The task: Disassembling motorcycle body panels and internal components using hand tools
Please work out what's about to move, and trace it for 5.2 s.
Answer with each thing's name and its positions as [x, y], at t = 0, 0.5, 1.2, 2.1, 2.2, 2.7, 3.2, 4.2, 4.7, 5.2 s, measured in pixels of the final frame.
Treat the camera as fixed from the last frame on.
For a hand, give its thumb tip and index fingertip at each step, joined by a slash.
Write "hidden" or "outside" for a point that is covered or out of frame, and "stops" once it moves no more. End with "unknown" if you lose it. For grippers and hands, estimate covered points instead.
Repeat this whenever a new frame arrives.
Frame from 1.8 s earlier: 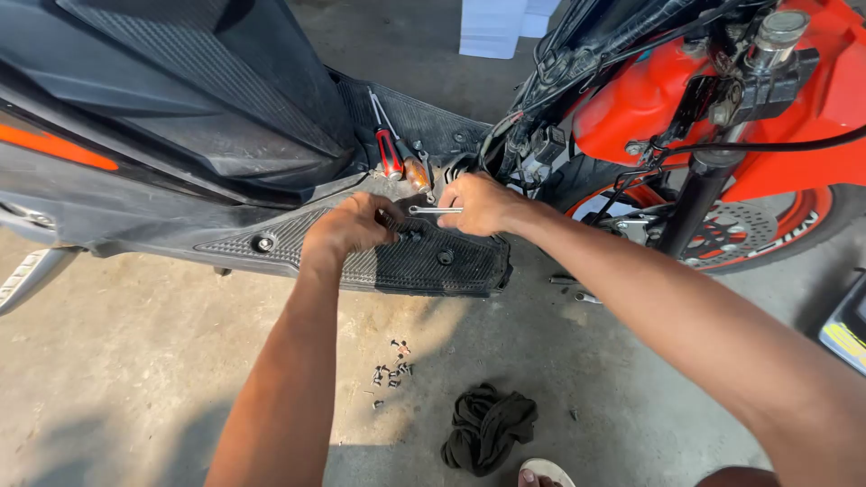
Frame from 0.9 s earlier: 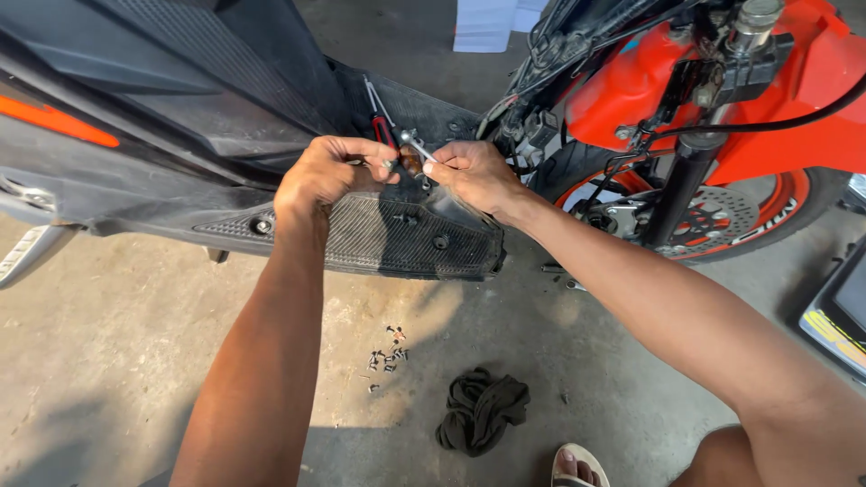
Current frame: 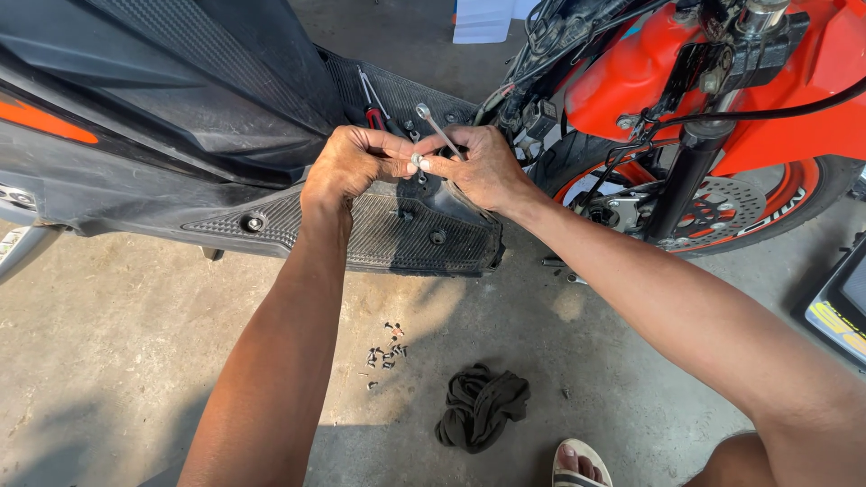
silver combination wrench: [448, 142] [451, 177] [466, 230] [458, 210] [459, 210] [466, 210] [458, 227] [462, 210] [470, 209] [448, 206]
small silver bolt: [415, 160] [427, 189] [416, 207] [421, 176] [419, 184] [423, 207] [427, 231] [419, 226] stops
left hand: [420, 170]/[413, 149] [428, 205]/[437, 182] [416, 223]/[421, 208] [427, 187]/[421, 179] [422, 194]/[423, 184] [431, 242]/[438, 224] [423, 242]/[431, 229] [419, 241]/[419, 224] stops
right hand: [424, 168]/[422, 147] [434, 194]/[436, 185] [467, 227]/[466, 235] [456, 211]/[462, 213] [452, 213]/[460, 214] [451, 217]/[466, 226] [441, 234]/[447, 240] [454, 214]/[458, 209] [458, 215]/[461, 209] [436, 219]/[436, 216]

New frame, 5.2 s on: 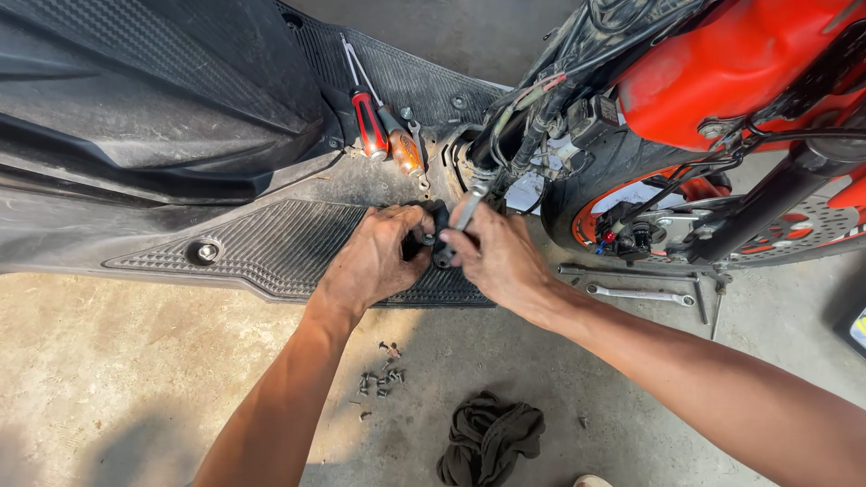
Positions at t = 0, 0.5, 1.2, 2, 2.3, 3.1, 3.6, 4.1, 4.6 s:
silver combination wrench: [464, 216] [447, 215] [448, 208] [435, 191] [392, 161] [339, 146] [396, 176] [417, 197] [420, 196]
orange-handled screwdriver: [395, 131] [395, 131] [395, 131] [395, 131] [395, 131] [394, 115] [528, 201] [512, 222] [516, 216]
small silver bolt: [426, 238] [423, 242] [424, 239] [400, 215] hidden hidden hidden hidden hidden
left hand: [427, 255]/[427, 237] [425, 257]/[425, 240] [421, 256]/[423, 237] [403, 229]/[419, 216] [412, 199]/[413, 206] [353, 163]/[353, 182] [402, 197]/[407, 202] [416, 212]/[406, 228] [421, 209]/[408, 229]
right hand: [449, 232]/[448, 228] [439, 238]/[430, 230] [449, 230]/[443, 201] [432, 206]/[434, 210] [394, 187]/[398, 183] [383, 143]/[408, 113] [514, 190]/[517, 173] [477, 224]/[484, 226] [476, 212]/[491, 219]

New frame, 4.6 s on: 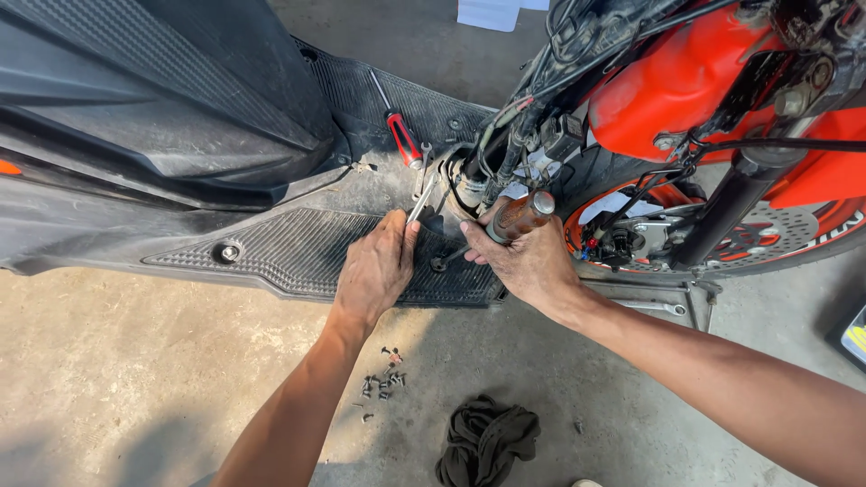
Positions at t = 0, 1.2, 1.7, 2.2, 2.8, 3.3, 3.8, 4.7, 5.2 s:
silver combination wrench: [415, 212] [421, 215] [420, 218] [426, 230] [418, 230] [424, 258] [424, 258] [424, 258] [424, 246]
orange-handled screwdriver: [499, 230] [476, 233] [475, 219] [474, 218] [489, 196] [458, 212] [394, 182] [407, 191] [407, 191]
left hand: [415, 224]/[404, 243] [419, 226]/[408, 243] [421, 228]/[409, 242] [428, 242]/[419, 238] [413, 234]/[421, 220] [435, 261]/[435, 245] [399, 243]/[396, 226] [400, 257]/[398, 242] [398, 256]/[402, 241]
right hand: [462, 226]/[477, 233] [454, 255]/[456, 248] [448, 235]/[453, 227] [454, 229]/[452, 218] [491, 211]/[486, 191] [475, 243]/[455, 219] [399, 226]/[386, 202] [451, 247]/[417, 248] [443, 244]/[409, 254]

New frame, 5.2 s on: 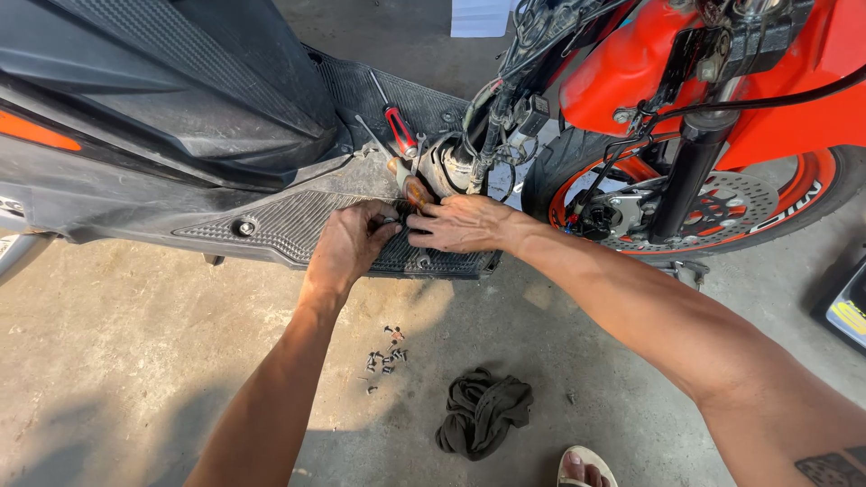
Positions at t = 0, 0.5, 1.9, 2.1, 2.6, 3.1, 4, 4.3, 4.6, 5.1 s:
silver combination wrench: [421, 225] [438, 184] [479, 207] [476, 209] [476, 213] [474, 215] [467, 217] [450, 231] [455, 229] [449, 240]
small silver bolt: [394, 219] [400, 217] [426, 225] [436, 236] [442, 239] [442, 241] [435, 244] stops
left hand: [396, 231]/[399, 217] [404, 227]/[406, 212] [422, 231]/[438, 225] [429, 237]/[444, 228] [432, 241]/[445, 238] [428, 243]/[441, 242] [430, 243]/[438, 231] [427, 252]/[418, 236] [422, 255]/[416, 236] [432, 255]/[427, 237]
right hand: [439, 223]/[407, 233] [435, 195]/[435, 196] [464, 219]/[461, 224] [461, 221]/[464, 229] [458, 225]/[460, 230] [460, 226]/[459, 231] [451, 237]/[453, 232] [440, 245]/[436, 240] [440, 242]/[441, 234] [443, 248]/[432, 238]

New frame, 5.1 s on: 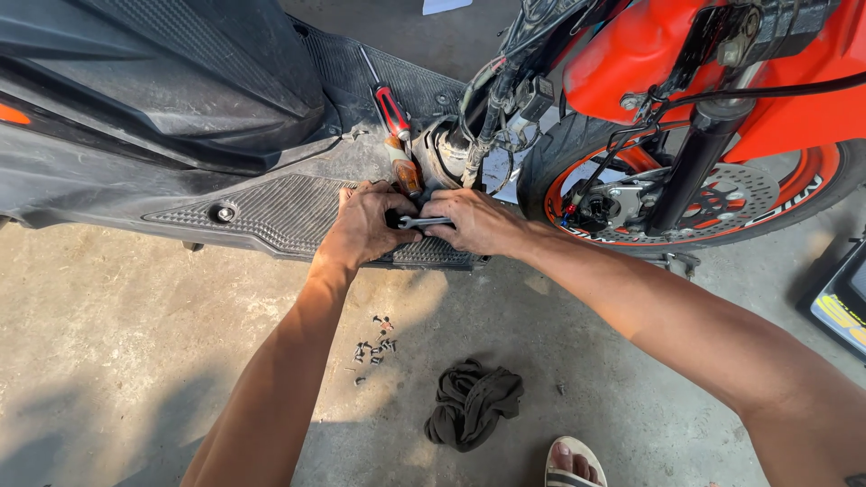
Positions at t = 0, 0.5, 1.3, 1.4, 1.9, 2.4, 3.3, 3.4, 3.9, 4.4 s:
silver combination wrench: [440, 221] [438, 222] [438, 215] [434, 216] [439, 218] [444, 214] [456, 211] [455, 213] [442, 190] [455, 216]
left hand: [422, 237]/[417, 218] [418, 239]/[416, 217] [420, 242]/[415, 217] [420, 241]/[417, 215] [418, 242]/[415, 215] [419, 243]/[413, 217] [414, 232]/[415, 213] [411, 231]/[414, 214] [422, 229]/[420, 221] [405, 220]/[427, 203]
right hand: [433, 229]/[422, 218] [428, 227]/[422, 214] [420, 221]/[435, 223] [419, 225]/[423, 222] [429, 227]/[425, 216] [433, 225]/[430, 218] [452, 214]/[452, 214] [453, 219]/[447, 220] [450, 181]/[451, 174] [477, 214]/[463, 216]

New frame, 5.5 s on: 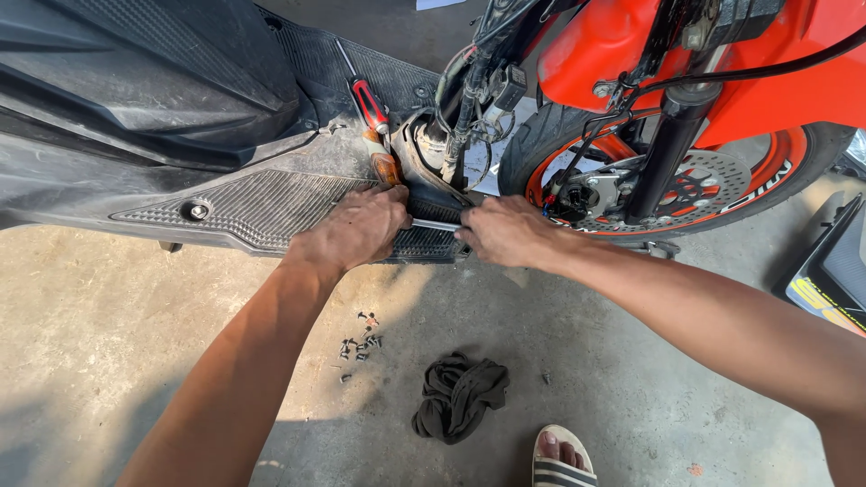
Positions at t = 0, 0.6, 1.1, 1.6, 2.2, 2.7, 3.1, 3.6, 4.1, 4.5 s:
silver combination wrench: [445, 227] [383, 255] [408, 272] [455, 223] [445, 213] [441, 235] [392, 261] [393, 249] [443, 212] [442, 217]
left hand: [388, 223]/[399, 223] [373, 240]/[407, 224] [388, 223]/[413, 222] [401, 222]/[404, 225] [403, 226]/[409, 227] [392, 244]/[400, 229] [379, 238]/[400, 222] [366, 222]/[401, 211] [375, 232]/[407, 219] [382, 236]/[402, 221]
right hand: [469, 235]/[470, 236] [370, 261]/[364, 278] [402, 289]/[399, 298] [470, 220]/[472, 236] [454, 210]/[461, 222] [453, 239]/[464, 260] [381, 269]/[385, 284] [383, 267]/[387, 273] [454, 211]/[467, 227] [452, 215]/[468, 228]

